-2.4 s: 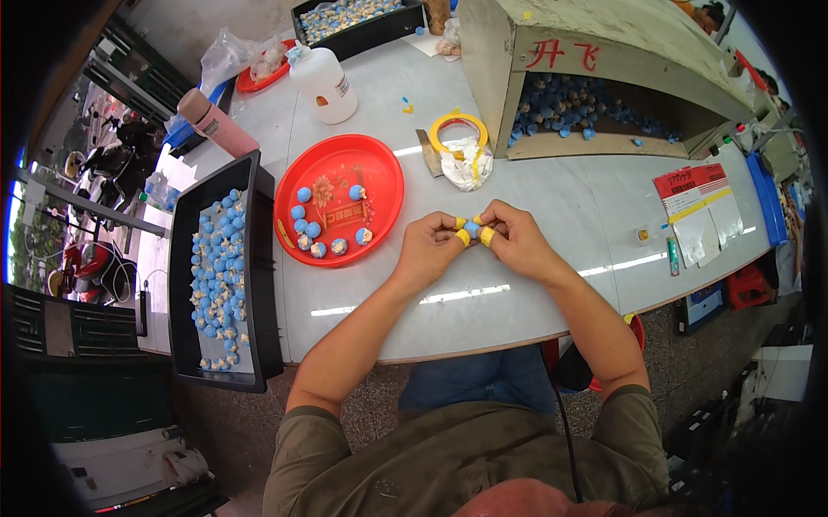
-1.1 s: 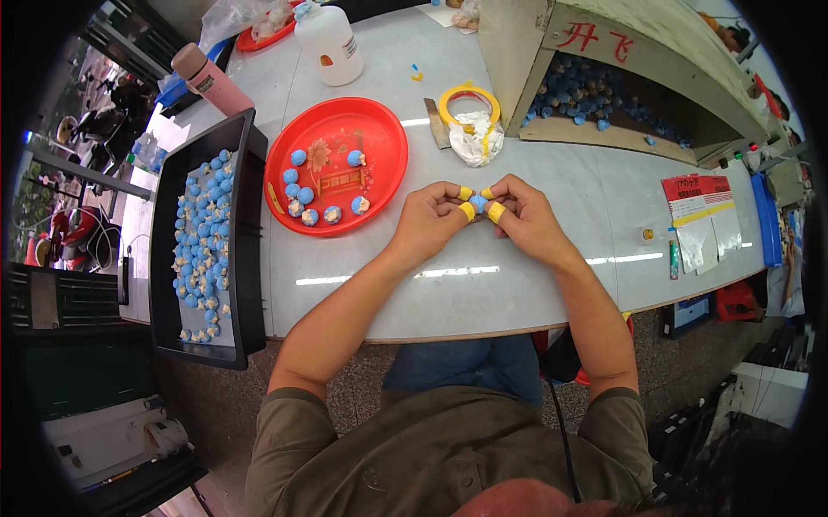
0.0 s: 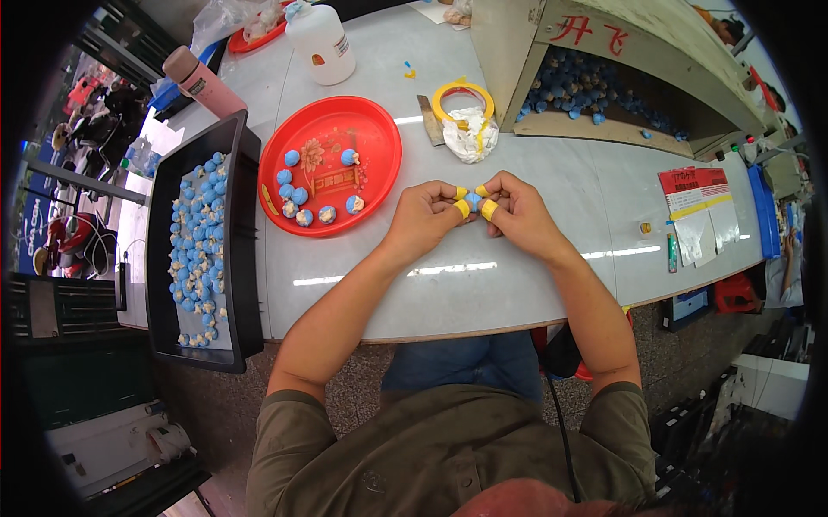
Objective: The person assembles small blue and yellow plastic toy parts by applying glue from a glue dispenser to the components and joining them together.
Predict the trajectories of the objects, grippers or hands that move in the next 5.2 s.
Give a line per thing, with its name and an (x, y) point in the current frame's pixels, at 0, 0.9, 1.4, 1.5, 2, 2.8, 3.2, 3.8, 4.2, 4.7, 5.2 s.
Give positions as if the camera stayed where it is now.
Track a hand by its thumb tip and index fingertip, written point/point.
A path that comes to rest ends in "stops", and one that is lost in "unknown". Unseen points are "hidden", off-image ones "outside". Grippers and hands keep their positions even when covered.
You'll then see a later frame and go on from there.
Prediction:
blue and cream toy head: (472, 202) (472, 206) (471, 204) (471, 204) (470, 201) (475, 201) (475, 209) (478, 217) stops
left hand: (466, 204)/(466, 197) (468, 210)/(467, 203) (466, 207)/(466, 201) (467, 206)/(467, 200) (465, 203)/(464, 196) (464, 205)/(472, 177) (464, 198)/(473, 178) (472, 197)/(485, 187) stops
right hand: (486, 203)/(482, 197) (488, 213)/(482, 206) (487, 210)/(483, 203) (487, 210)/(482, 203) (486, 207)/(479, 197) (477, 217)/(488, 192) (469, 224)/(490, 201) (467, 226)/(497, 208) (464, 227)/(491, 212) (471, 225)/(489, 218) (474, 228)/(492, 220)

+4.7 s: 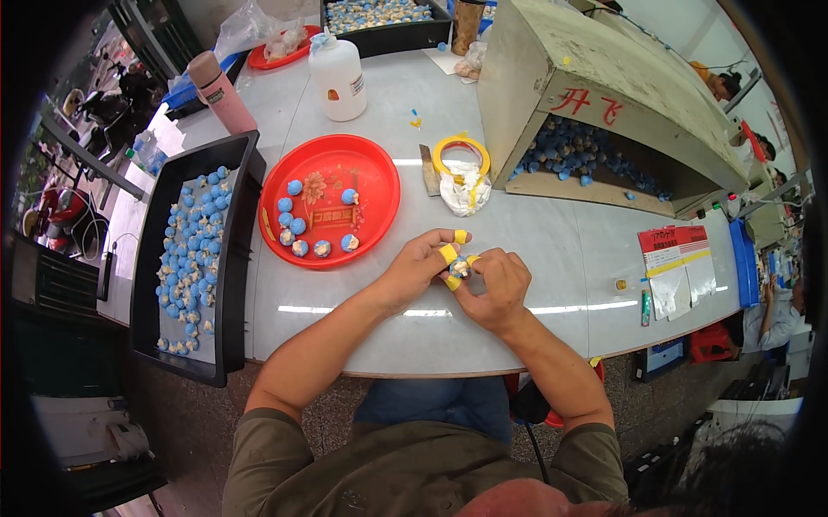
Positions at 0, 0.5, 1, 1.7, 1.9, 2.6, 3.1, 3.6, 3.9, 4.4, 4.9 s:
blue and cream toy head: (459, 266) (460, 271) (461, 271) (465, 265) (466, 261) (461, 255) (465, 258) (462, 260) (459, 251) stops
right hand: (457, 274)/(474, 269) (459, 277)/(477, 271) (457, 278)/(476, 272) (458, 273)/(481, 262) (459, 269)/(482, 256) (466, 267)/(476, 255) (457, 268)/(482, 256) (452, 271)/(480, 258) (458, 264)/(476, 247) (470, 254)/(467, 233) (471, 248)/(468, 239)

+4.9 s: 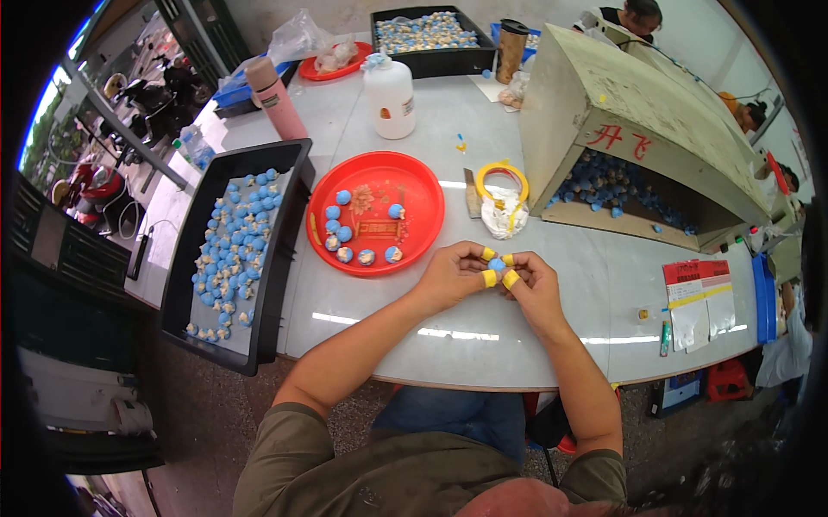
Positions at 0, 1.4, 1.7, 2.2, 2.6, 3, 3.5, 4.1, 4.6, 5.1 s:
blue and cream toy head: (497, 266) (377, 229) stops
blue and cream toy head: (343, 196) (480, 256) (489, 271) (493, 274) (493, 278) stops
left hand: (496, 272)/(495, 256) (471, 246)/(483, 231) (478, 262)/(495, 248) (481, 271)/(500, 260) (481, 273)/(497, 263) (486, 276)/(500, 269) (485, 292)/(488, 276) (487, 297)/(494, 273) (484, 294)/(494, 269) (481, 292)/(494, 268)
right hand: (505, 269)/(502, 260) (493, 276)/(505, 253) (485, 285)/(501, 265) (494, 284)/(506, 276) (493, 286)/(507, 278) (491, 289)/(507, 280) (485, 300)/(502, 290) (488, 299)/(504, 293) stops

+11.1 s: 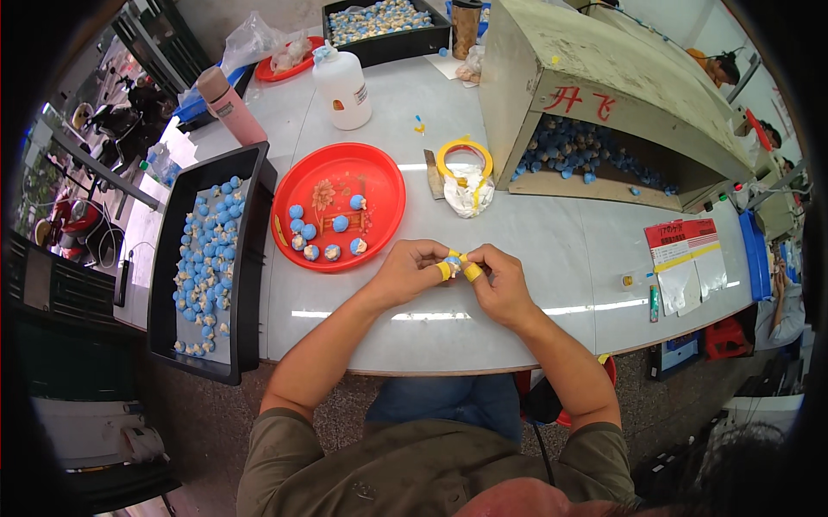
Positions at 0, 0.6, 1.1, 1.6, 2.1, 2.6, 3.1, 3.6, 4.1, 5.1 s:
blue and cream toy head: (453, 265) (453, 265) (453, 263) (439, 248) (368, 210) (334, 203) (304, 198) stops
blue and cream toy head: hidden hidden hidden hidden hidden hidden hidden hidden (489, 257) (483, 273)
small glue bottle with blue tip: (635, 279) (635, 279) (635, 279) (635, 279) (635, 279) (635, 279) (635, 279) (635, 279) (635, 279) (573, 275)
left hand: (453, 267)/(458, 259) (453, 268)/(461, 257) (454, 268)/(461, 254) (441, 261)/(441, 236) (381, 215)/(359, 203) (341, 202)/(322, 180) (472, 254)/(463, 227) (480, 249)/(473, 227) (489, 254)/(484, 240) (484, 275)/(486, 261)
right hand: (471, 264)/(470, 261) (470, 261)/(468, 259) (469, 262)/(468, 261) (484, 235)/(481, 238) (486, 230)/(481, 233) (480, 227)/(476, 226) (531, 173)/(533, 158) (547, 156)/(548, 139) (495, 262)/(494, 242) (562, 277)/(574, 269)

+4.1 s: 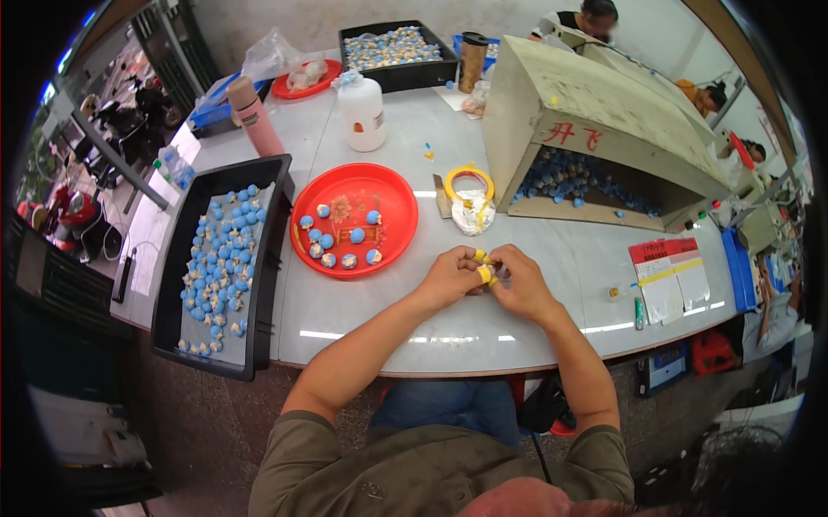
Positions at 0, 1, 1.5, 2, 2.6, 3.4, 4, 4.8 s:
blue and cream toy head: (490, 271) (484, 285) (485, 304) (486, 308) (483, 303) stops
small glue bottle with blue tip: (621, 290) (565, 287) (532, 316) (524, 321) (517, 325) (516, 325) (523, 327) (542, 317)
left hand: (491, 268)/(485, 256) (486, 287)/(486, 275) (489, 307)/(489, 296) (489, 313)/(490, 301) (486, 302)/(486, 294) unknown
right hand: (495, 275)/(495, 257) (555, 289)/(565, 282) (518, 319)/(529, 302) (515, 320)/(525, 308) (506, 324)/(518, 315) (505, 325)/(516, 314) (509, 326)/(521, 316) (525, 317)/(537, 305)

